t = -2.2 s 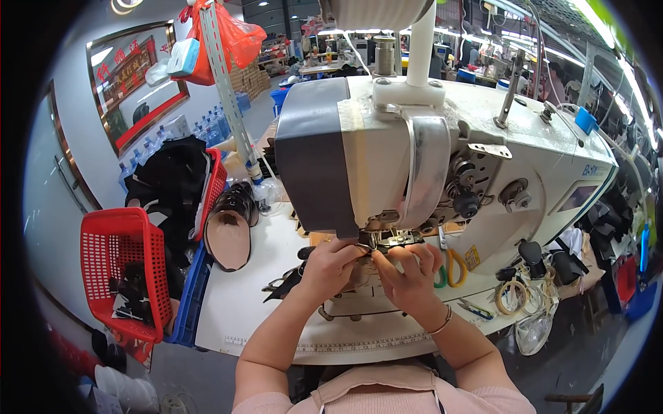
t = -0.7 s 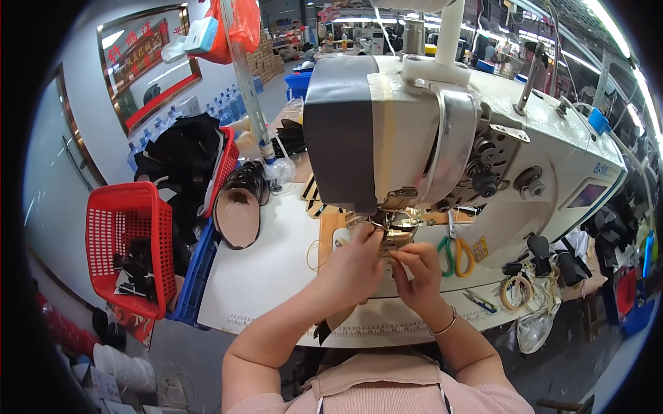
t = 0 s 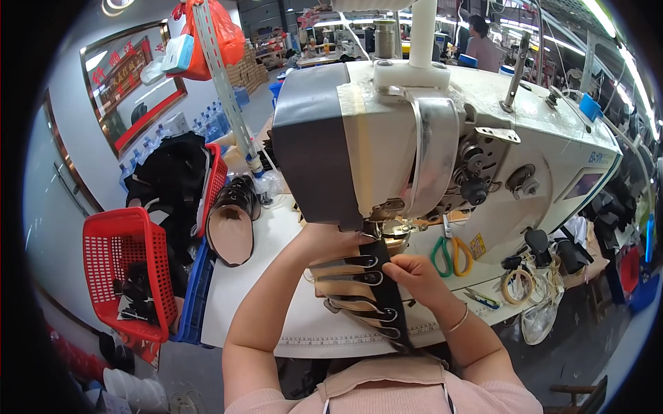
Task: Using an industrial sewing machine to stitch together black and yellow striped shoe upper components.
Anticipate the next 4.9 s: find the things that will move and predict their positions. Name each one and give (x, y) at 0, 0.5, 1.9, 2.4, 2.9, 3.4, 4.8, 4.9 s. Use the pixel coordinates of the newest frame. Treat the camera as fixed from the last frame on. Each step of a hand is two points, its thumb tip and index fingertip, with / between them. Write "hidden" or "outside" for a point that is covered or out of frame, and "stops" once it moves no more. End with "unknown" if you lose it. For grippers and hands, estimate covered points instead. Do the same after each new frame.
black and yellow striped shoe upper: (360, 288) (362, 285) (371, 283) (382, 285) (387, 280) (384, 280) (390, 264) (389, 263)
left hand: (372, 239)/(366, 221) (369, 239)/(368, 212) (366, 246)/(369, 246) (371, 255)/(372, 247) (378, 252)/(372, 244) (377, 248)/(370, 234) (375, 289)/(374, 276) (373, 284)/(372, 271)
right hand: (385, 267)/(387, 279) (407, 248)/(405, 255) (396, 264)/(398, 247) (402, 264)/(402, 248) (404, 247)/(402, 237) (400, 243)/(404, 238) (437, 280)/(428, 268) (437, 276)/(430, 263)

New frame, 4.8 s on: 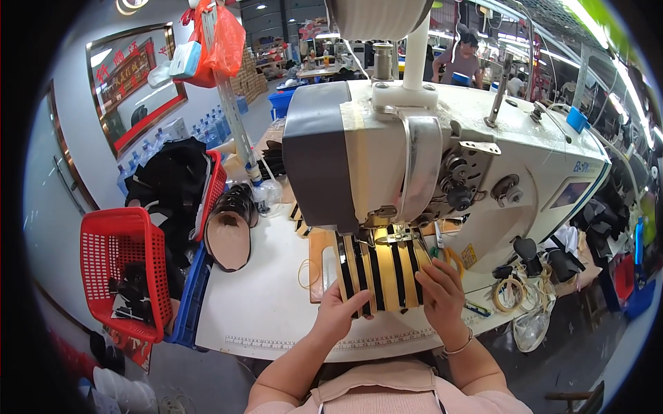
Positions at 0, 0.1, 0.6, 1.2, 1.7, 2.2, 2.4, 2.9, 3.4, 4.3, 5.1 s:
black and yellow striped shoe upper: (382, 271) (382, 270) (382, 259) (379, 239) (329, 262) (354, 324) (376, 314) (386, 307) (380, 301) (383, 292) (375, 285)
left hand: (368, 295)/(367, 283) (367, 290)/(366, 278) (361, 265)/(361, 258) (355, 227)/(353, 220) (358, 279)/(354, 267) (367, 292)/(367, 282) (371, 276)/(364, 276) (363, 252)/(364, 252) (368, 252)/(366, 242) (373, 348)/(384, 334) (372, 326)/(383, 310)
right hand: (428, 288)/(419, 276) (428, 283)/(421, 271) (422, 259)/(420, 250) (415, 243)/(417, 232) (360, 284)/(360, 275) (395, 283)/(393, 273) (403, 262)/(402, 252) (407, 246)/(398, 244) (410, 244)/(407, 230) (427, 338)/(416, 325) (424, 310)/(416, 304)

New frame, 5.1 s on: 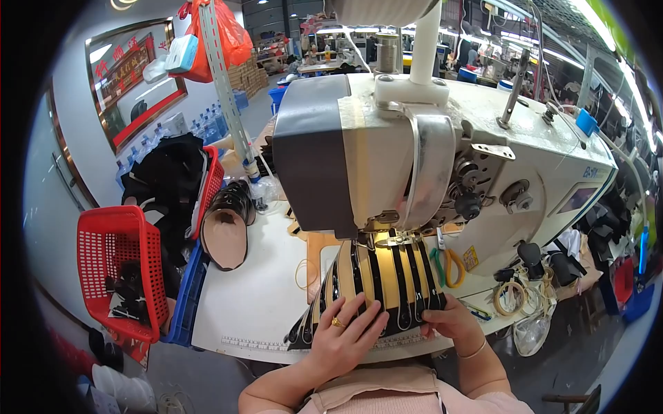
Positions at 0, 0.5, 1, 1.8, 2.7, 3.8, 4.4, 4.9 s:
black and yellow striped shoe upper: (375, 287) (369, 276) (375, 273) (372, 271) (369, 256) (307, 269) (301, 280) (358, 269)
left hand: (371, 330)/(383, 314) (364, 304)/(376, 287) (363, 302)/(372, 289) (357, 306)/(373, 293) (357, 274)/(370, 262) (354, 258)/(364, 251) (358, 263)/(363, 249) (354, 302)/(367, 276)
right hand: (425, 313)/(416, 307) (423, 290)/(413, 283) (383, 296)/(376, 284) (377, 301)/(371, 291) (375, 278)/(369, 277) (380, 272)/(376, 255) (379, 284)/(376, 271) (368, 275)/(364, 273)

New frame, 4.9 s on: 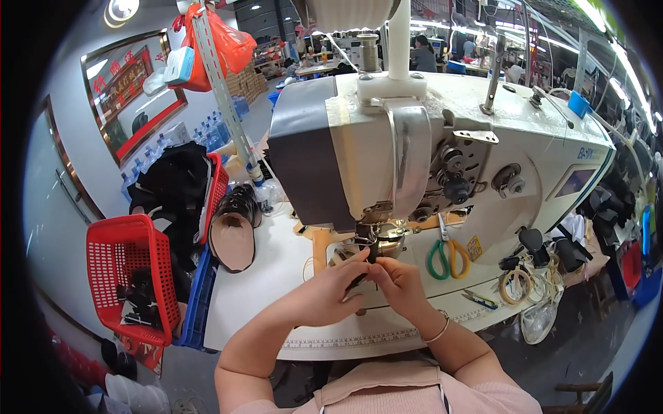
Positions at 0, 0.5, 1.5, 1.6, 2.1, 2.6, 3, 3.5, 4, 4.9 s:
black and yellow striped shoe upper: (360, 264) (352, 280) (346, 273) (350, 271) (352, 272) (349, 274) (349, 272) (346, 271) (346, 269) (355, 275)
left hand: (358, 297)/(369, 270) (367, 253)/(366, 224) (372, 235)/(378, 201) (368, 237)/(376, 202) (378, 237)/(388, 205) (366, 242)/(378, 211) (368, 237)/(379, 206) (372, 224)/(380, 191) (369, 219)/(378, 185) (364, 242)/(374, 197)
right hand: (371, 270)/(367, 268) (367, 273)/(373, 273) (473, 293)/(473, 285) (464, 273)/(461, 270) (406, 246)/(403, 232) (382, 250)/(389, 246) (381, 249)/(388, 245) (386, 251)/(395, 251) (385, 250)/(391, 248) (411, 263)/(421, 246)

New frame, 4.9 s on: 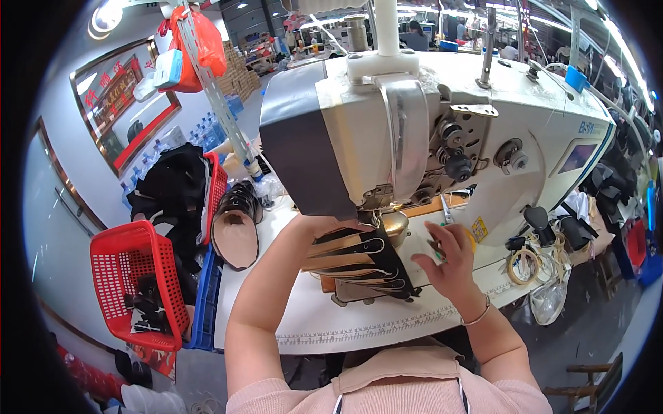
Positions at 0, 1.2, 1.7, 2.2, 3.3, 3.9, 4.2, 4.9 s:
black and yellow striped shoe upper: (360, 264) (369, 267) (382, 268) (385, 270) (387, 269) (394, 266) (401, 259) (400, 245)
left hand: (368, 229)/(375, 183) (368, 234)/(369, 222) (372, 243)/(367, 233) (381, 246)/(367, 234) (373, 247)/(361, 229) (376, 305)/(380, 288) (385, 298)/(383, 282) (377, 267)/(376, 253)
right hand: (417, 249)/(426, 230) (404, 248)/(402, 230) (399, 253)/(397, 237) (403, 243)/(398, 227) (420, 225)/(422, 221) (441, 282)/(418, 281) (453, 275)/(440, 266) (448, 244)/(442, 240)

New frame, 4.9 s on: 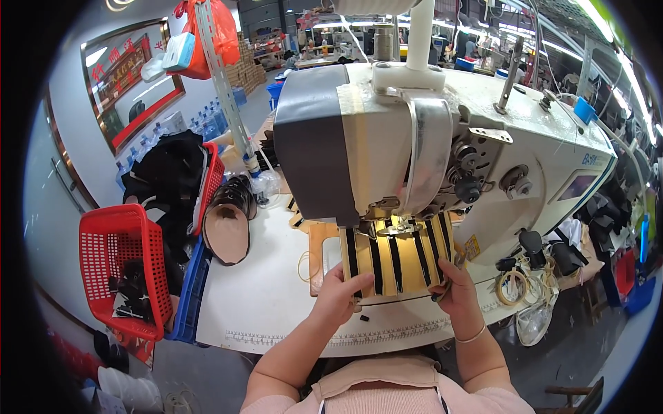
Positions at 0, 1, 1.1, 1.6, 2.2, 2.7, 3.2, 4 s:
black and yellow striped shoe upper: (395, 256) (387, 232) (343, 234) (328, 231) (333, 287) (376, 312) (368, 301) (393, 298)
small thread snips: hidden (430, 246) (425, 259) (398, 294) (411, 275) (423, 255) (441, 244) (444, 228)
left hand: (370, 275)/(370, 261) (354, 219)/(355, 211) (336, 213)/(338, 208) (328, 218)/(331, 212) (324, 280)/(354, 250) (354, 284)/(361, 257) (368, 265)/(359, 263) (376, 245)/(372, 237)
right hand: (442, 259)/(436, 254) (430, 213)/(424, 218) (432, 226)/(419, 234) (385, 278)/(379, 280) (398, 276)/(397, 263) (407, 277)/(401, 266) (416, 264)/(413, 254) (429, 234)/(427, 225)

